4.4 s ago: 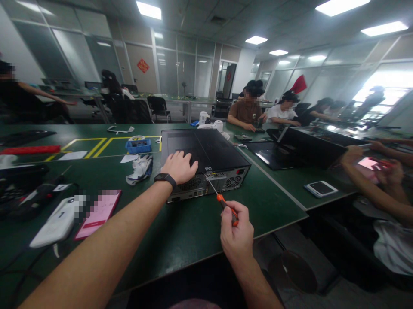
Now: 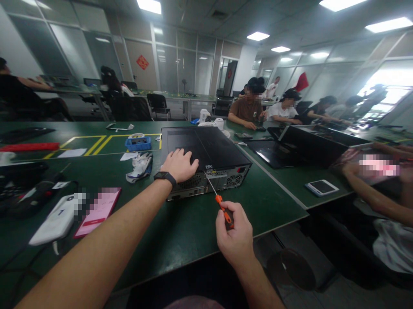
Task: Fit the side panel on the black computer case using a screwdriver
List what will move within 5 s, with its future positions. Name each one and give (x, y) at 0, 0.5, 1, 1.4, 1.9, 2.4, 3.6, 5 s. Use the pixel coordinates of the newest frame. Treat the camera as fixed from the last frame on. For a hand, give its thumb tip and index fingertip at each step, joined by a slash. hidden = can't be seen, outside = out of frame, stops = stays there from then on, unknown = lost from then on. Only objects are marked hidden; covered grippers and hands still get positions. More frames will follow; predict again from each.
orange and black screwdriver: (219, 201) (219, 201) (220, 201) (222, 203) (251, 168) (258, 151) (262, 168) (242, 222)
black computer case: (205, 159) (205, 159) (205, 159) (205, 159) (205, 159) (204, 159) (200, 168) (202, 173)
left hand: (196, 163)/(192, 155) (196, 163)/(192, 155) (196, 163)/(192, 156) (196, 163)/(192, 155) (196, 163)/(192, 155) (198, 160)/(187, 152) (188, 166)/(167, 160) (183, 171)/(168, 165)
right hand: (222, 212)/(221, 205) (222, 213)/(221, 206) (222, 212)/(221, 206) (225, 214)/(226, 207) (247, 173)/(248, 175) (249, 156)/(250, 161) (254, 173)/(254, 180) (249, 237)/(245, 230)

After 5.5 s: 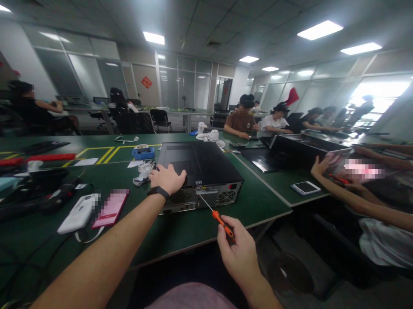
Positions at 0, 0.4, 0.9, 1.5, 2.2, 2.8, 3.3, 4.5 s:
orange and black screwdriver: (217, 216) (213, 214) (213, 213) (207, 214) (206, 215) (205, 215) (204, 214) (207, 206)
right hand: (222, 227)/(220, 219) (218, 224)/(217, 217) (218, 223)/(216, 215) (210, 228)/(205, 218) (208, 226)/(205, 218) (206, 226)/(203, 219) (206, 225)/(203, 218) (209, 218)/(209, 210)

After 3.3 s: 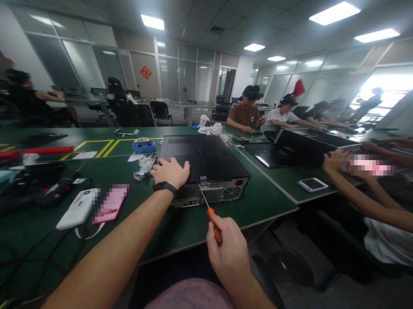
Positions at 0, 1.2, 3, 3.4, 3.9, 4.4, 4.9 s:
orange and black screwdriver: (211, 214) (213, 205) (212, 208) (210, 209) stops
right hand: (213, 226)/(209, 217) (216, 218)/(216, 210) (216, 212)/(214, 222) (206, 210)/(209, 224) (211, 206)/(205, 218) (210, 203)/(204, 215) (206, 205)/(204, 214)

